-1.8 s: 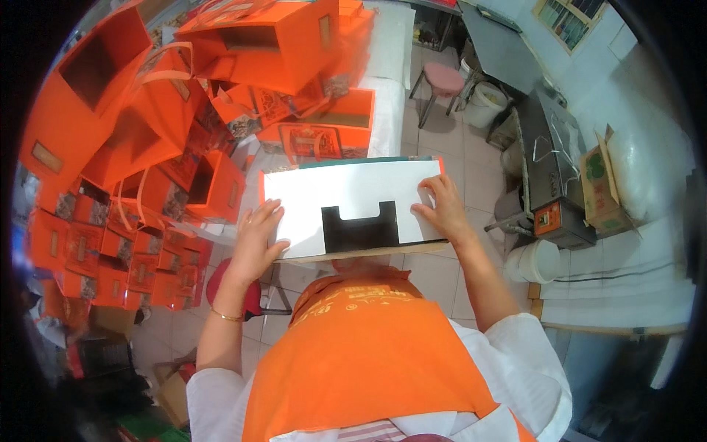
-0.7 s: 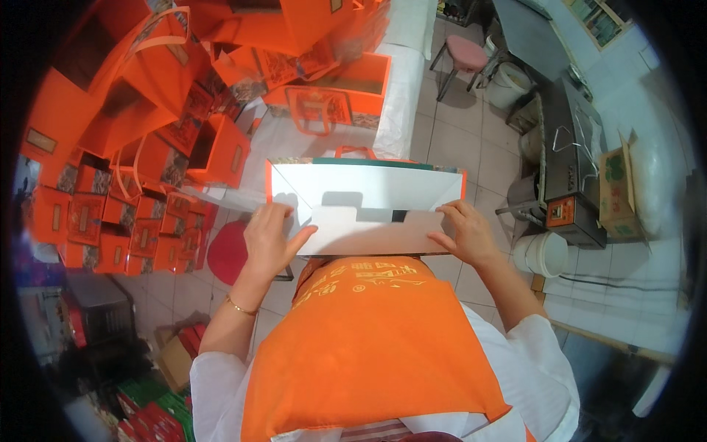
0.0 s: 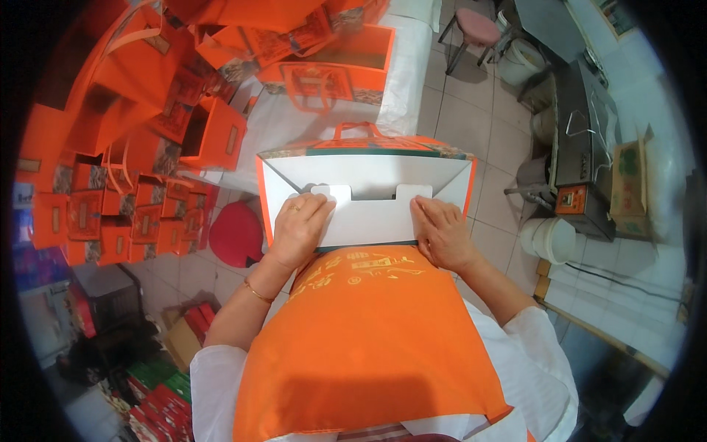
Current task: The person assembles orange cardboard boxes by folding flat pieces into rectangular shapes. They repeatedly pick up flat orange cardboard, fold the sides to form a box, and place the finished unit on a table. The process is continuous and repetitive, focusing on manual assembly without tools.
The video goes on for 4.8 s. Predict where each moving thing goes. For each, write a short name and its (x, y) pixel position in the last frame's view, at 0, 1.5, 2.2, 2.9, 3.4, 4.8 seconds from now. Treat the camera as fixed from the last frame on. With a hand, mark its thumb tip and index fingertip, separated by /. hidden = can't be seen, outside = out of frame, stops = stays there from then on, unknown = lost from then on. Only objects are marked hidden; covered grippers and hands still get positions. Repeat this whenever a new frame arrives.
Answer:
orange cardboard gift box: (367, 197) (361, 185) (363, 181) (324, 188) (311, 138) (323, 202)
left hand: (324, 214)/(331, 204) (290, 205)/(287, 181) (249, 212)/(271, 201) (186, 244)/(201, 216) (186, 190)/(209, 173) (301, 249)/(287, 217)
right hand: (424, 234)/(418, 205) (426, 221)/(431, 190) (476, 190)/(455, 184) (484, 126)/(455, 112) (467, 102)/(437, 91) (326, 181)/(337, 175)

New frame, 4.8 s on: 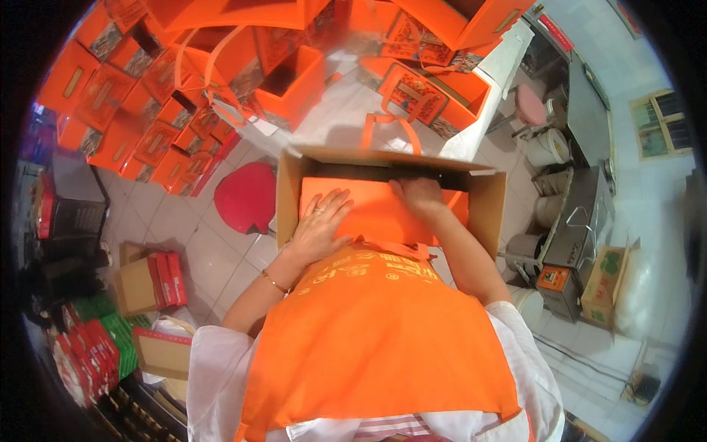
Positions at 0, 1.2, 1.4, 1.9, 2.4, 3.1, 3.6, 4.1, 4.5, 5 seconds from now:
orange cardboard gift box: (387, 201) (412, 169) (417, 169) (428, 168) (426, 156) (401, 155) (400, 158) (399, 160) (393, 175) (407, 181)
left hand: (349, 237)/(353, 201) (368, 202)/(368, 201) (362, 196)/(362, 197) (354, 183)/(354, 185) (351, 179)/(351, 176) (419, 248)/(425, 243) (356, 229)/(358, 222) (406, 225)/(404, 220) (360, 215)/(358, 211) (357, 214)/(349, 211)
right hand: (394, 183)/(401, 182) (384, 212)/(386, 208) (400, 218)/(404, 215) (435, 236)/(441, 233) (437, 209)/(443, 208) (419, 220)/(427, 218) (411, 224)/(423, 224) (412, 228)/(419, 228) (416, 238)/(416, 231) (432, 244)/(433, 243)

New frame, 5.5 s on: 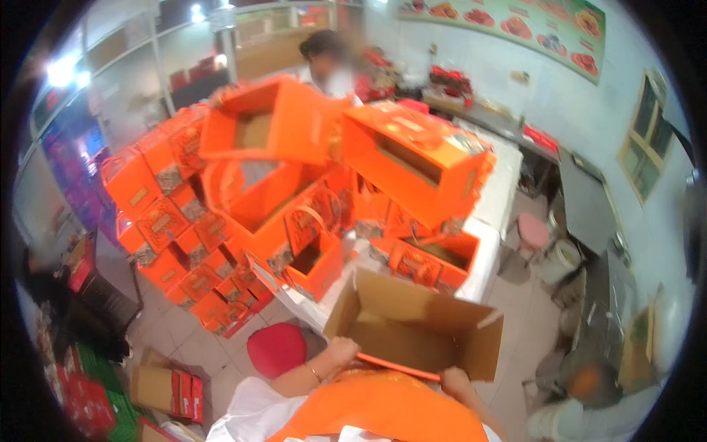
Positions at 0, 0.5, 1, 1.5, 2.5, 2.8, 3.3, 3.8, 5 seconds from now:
orange cardboard gift box: (412, 328) (405, 344) (399, 345) (400, 350) (401, 352) (400, 347) (406, 350) (398, 357) (396, 369)
left hand: (351, 358)/(350, 356) (345, 364)/(345, 365) (351, 371)/(349, 371) (351, 371)/(349, 370) (397, 311)/(396, 311) (420, 351)/(431, 339) (423, 390)/(419, 396) (423, 390)/(419, 393) (454, 380)/(451, 368)
right hand: (441, 384)/(441, 383) (434, 392)/(432, 384) (424, 314)/(427, 310) (416, 329)/(417, 320) (457, 340)/(454, 328) (458, 337)/(453, 333) (504, 362)/(522, 342) (447, 372)/(486, 344) (468, 372)/(483, 361)

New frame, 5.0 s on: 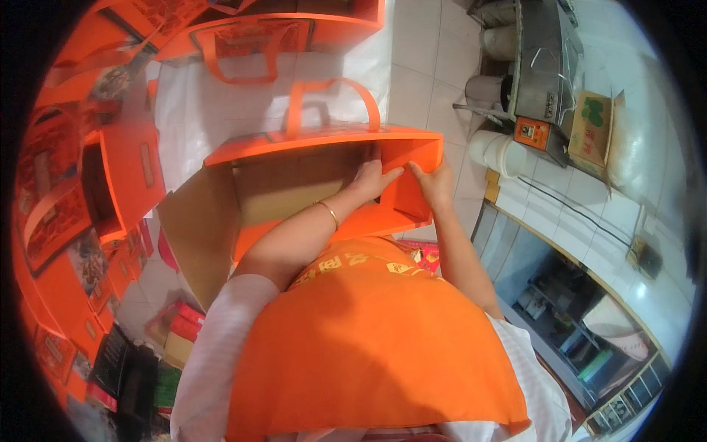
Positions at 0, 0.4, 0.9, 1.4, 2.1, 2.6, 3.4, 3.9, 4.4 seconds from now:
orange cardboard gift box: (315, 188) (318, 191) (314, 188) (317, 182) (316, 155) (321, 179) (336, 149) stops
left hand: (397, 175)/(383, 149) (406, 166)/(398, 161) (396, 201)/(394, 198) (387, 187)/(381, 180) (354, 189)/(350, 160) (179, 210)/(169, 182) (267, 201)/(248, 162) (259, 177)/(247, 154) (261, 240)/(274, 217)
right hand: (415, 164)/(432, 143) (423, 167)/(431, 154) (409, 197)/(411, 183) (416, 198)/(429, 170) (421, 98)/(419, 89) (304, 131)/(292, 108) (283, 128)/(259, 125) (342, 208)/(336, 194) (328, 215)/(334, 203)

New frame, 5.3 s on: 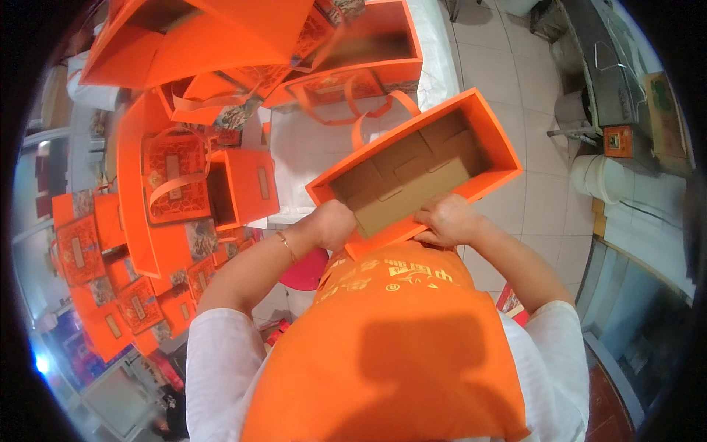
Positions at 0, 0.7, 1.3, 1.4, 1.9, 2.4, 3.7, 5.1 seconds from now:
orange cardboard gift box: (412, 175) (413, 176) (403, 182) (405, 180) (403, 179) (406, 183) (398, 167) (400, 167)
left hand: (334, 238)/(334, 235) (333, 241)/(334, 237) (328, 204)/(322, 190) (328, 201)/(323, 189) (330, 184)/(324, 176) (336, 224)/(331, 212) (322, 174)/(307, 166) (317, 176)/(302, 168)
right hand: (418, 240)/(426, 222) (429, 237)/(428, 225) (377, 141)/(363, 128) (387, 142)/(375, 135) (398, 147)/(377, 141) (386, 146)/(372, 137) outside outside

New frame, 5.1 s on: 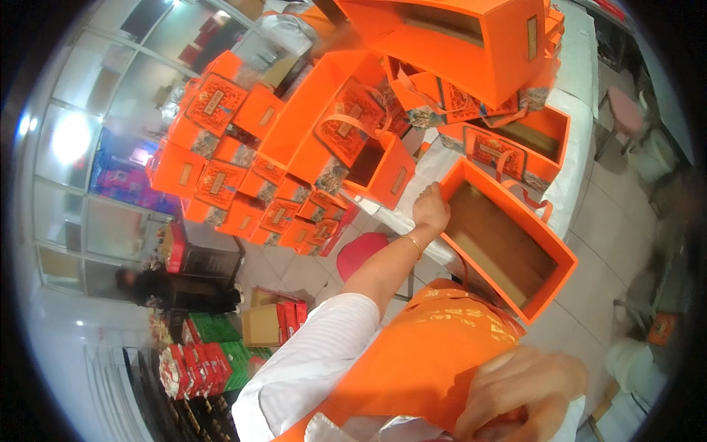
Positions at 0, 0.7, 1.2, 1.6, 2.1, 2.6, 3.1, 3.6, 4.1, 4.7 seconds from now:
orange cardboard gift box: (503, 238) (501, 241) (501, 236) (506, 231) (492, 241) (485, 266) (455, 181) (327, 63) (339, 75) (328, 76)
left hand: (443, 203)/(436, 190) (430, 201)/(431, 192) (438, 202)/(438, 194) (441, 201)/(442, 193) (424, 214)/(422, 209) (405, 258)/(410, 239) (320, 251)/(292, 221) (318, 261)/(319, 250) (333, 253)/(336, 246) (353, 251)/(358, 246)
right hand: outside (549, 288)/(560, 278) (552, 287)/(557, 279) (557, 281)/(563, 272) (535, 297)/(539, 292) (523, 330)/(523, 326) (510, 299)/(521, 284) (422, 133)/(437, 120) (395, 98)/(423, 105) (397, 105)/(414, 81)

